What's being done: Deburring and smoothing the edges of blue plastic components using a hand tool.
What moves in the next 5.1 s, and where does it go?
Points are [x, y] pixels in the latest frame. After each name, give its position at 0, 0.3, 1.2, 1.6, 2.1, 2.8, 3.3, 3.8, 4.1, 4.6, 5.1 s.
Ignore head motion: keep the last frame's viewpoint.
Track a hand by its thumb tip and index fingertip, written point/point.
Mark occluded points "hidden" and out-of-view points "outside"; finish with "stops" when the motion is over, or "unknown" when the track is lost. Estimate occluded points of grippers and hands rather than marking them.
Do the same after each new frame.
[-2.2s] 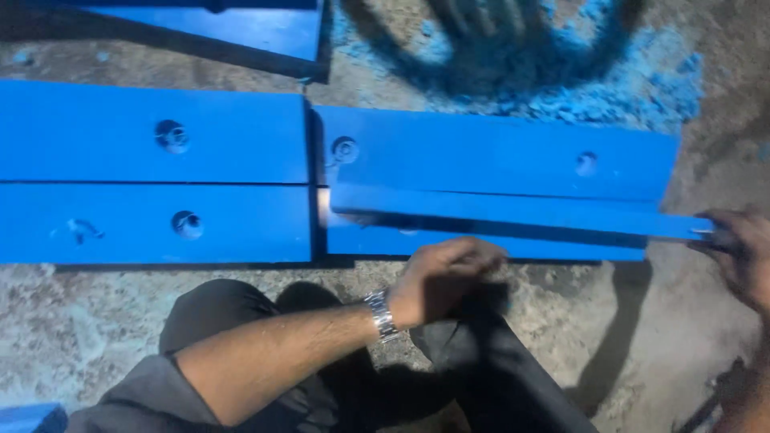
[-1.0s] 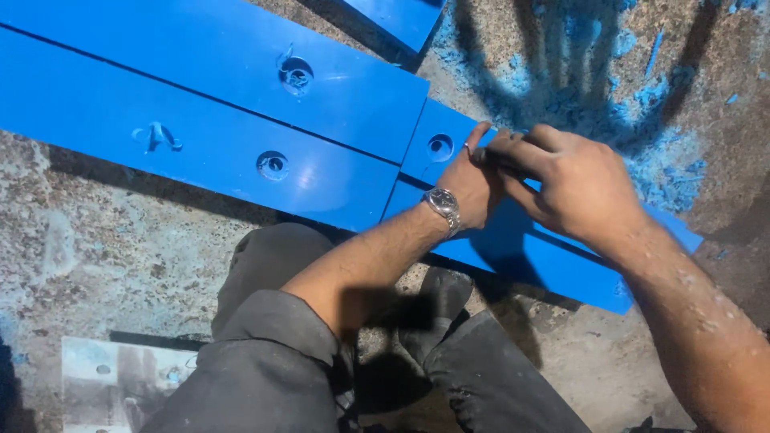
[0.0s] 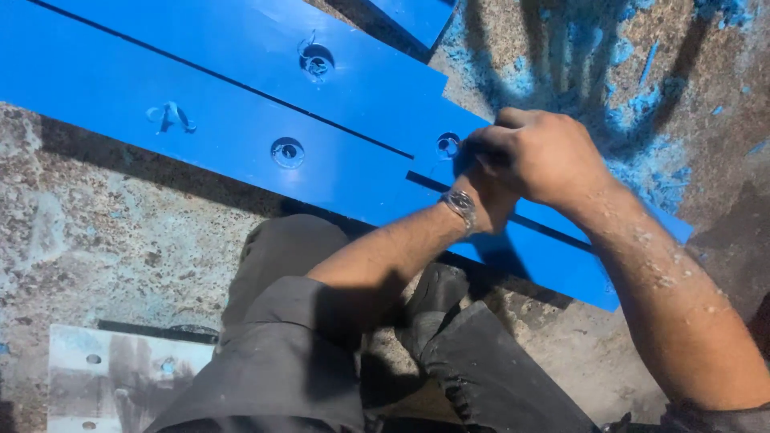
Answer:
dark hand deburring tool: [481, 150] [473, 137] [611, 186] [668, 206] [687, 260] [658, 268] [669, 225] [672, 182] outside outside [701, 214]
blue plastic plate with two holes: hidden hidden hidden hidden hidden hidden hidden hidden outside outside [557, 89]
left hand: [502, 207]/[528, 174] [519, 223]/[516, 181] [536, 221]/[548, 175] [520, 232]/[578, 170] [526, 231]/[580, 163] [527, 230]/[581, 161] [523, 232]/[579, 162] [523, 246]/[580, 180] [518, 256]/[567, 192] [513, 244]/[559, 182] [468, 20]/[485, 11]
right hand: [487, 164]/[473, 139] [497, 150]/[478, 126] [470, 148]/[479, 138] [660, 221]/[666, 200] [681, 267]/[690, 251] [649, 268]/[654, 263] [657, 234]/[675, 229] [662, 194]/[681, 179] outside outside [646, 248]/[737, 174]

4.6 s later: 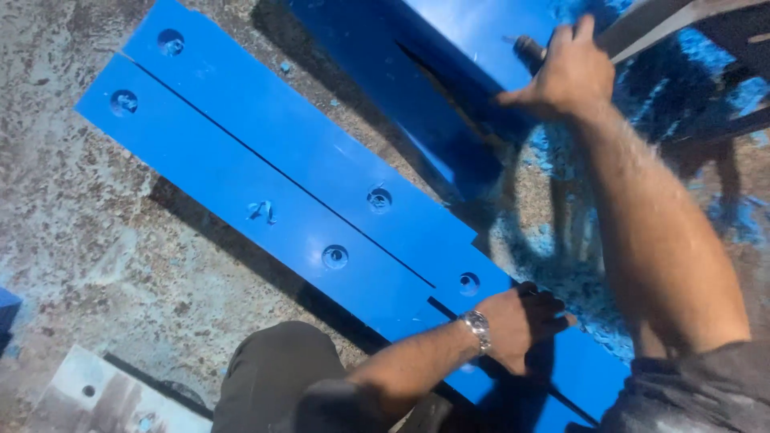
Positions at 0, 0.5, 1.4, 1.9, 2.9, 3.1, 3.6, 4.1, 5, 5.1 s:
dark hand deburring tool: [529, 52] [723, 380] outside outside [529, 378] [526, 383] [492, 396] [525, 388] outside outside
blue plastic plate with two holes: [481, 34] [567, 234] [562, 426] [562, 405] [553, 403] stops
left hand: [525, 366]/[572, 315] [495, 174]/[513, 168] outside/[489, 416] outside/[495, 421] [474, 406]/[516, 333] [474, 407]/[516, 334] [472, 398]/[514, 334] [472, 402]/[517, 336] outside/[622, 416] outside/[620, 415]
right hand: [507, 103]/[567, 37] [665, 405]/[758, 347] outside outside [538, 398]/[536, 373] [535, 408]/[541, 384] [500, 418]/[505, 403] [539, 406]/[544, 404] outside outside

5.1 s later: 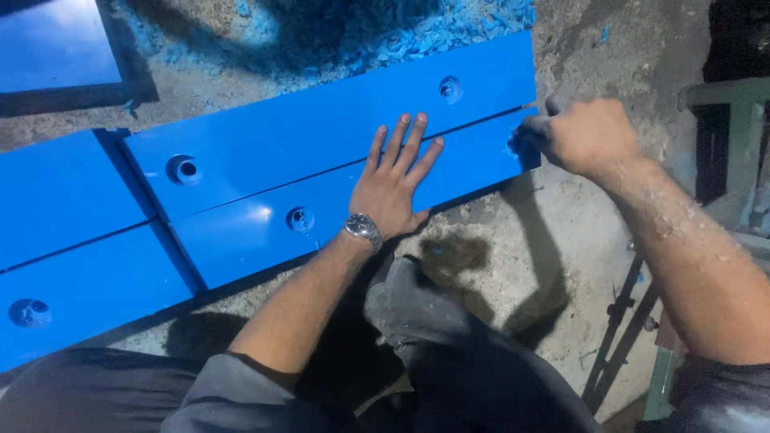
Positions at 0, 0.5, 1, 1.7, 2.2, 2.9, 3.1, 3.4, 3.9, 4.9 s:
dark hand deburring tool: [533, 133] [540, 160] [516, 132] [566, 142] [541, 150] [539, 153] [563, 174] [537, 164] [537, 157] [509, 165]
left hand: [427, 214]/[442, 137] [430, 213]/[442, 135] [426, 220]/[440, 140] [412, 212]/[444, 144] [411, 217]/[444, 149] [418, 224]/[444, 149] [418, 223]/[445, 150] [424, 225]/[446, 149] [426, 225]/[445, 150] [404, 209]/[444, 150]
right hand: [546, 139]/[530, 128] [533, 170]/[533, 164] [519, 146]/[533, 137] [558, 160]/[574, 150] [542, 162]/[541, 143] [543, 163]/[544, 148] [572, 184]/[575, 172] [540, 174]/[543, 160] [540, 166]/[544, 149] [510, 184]/[528, 178]

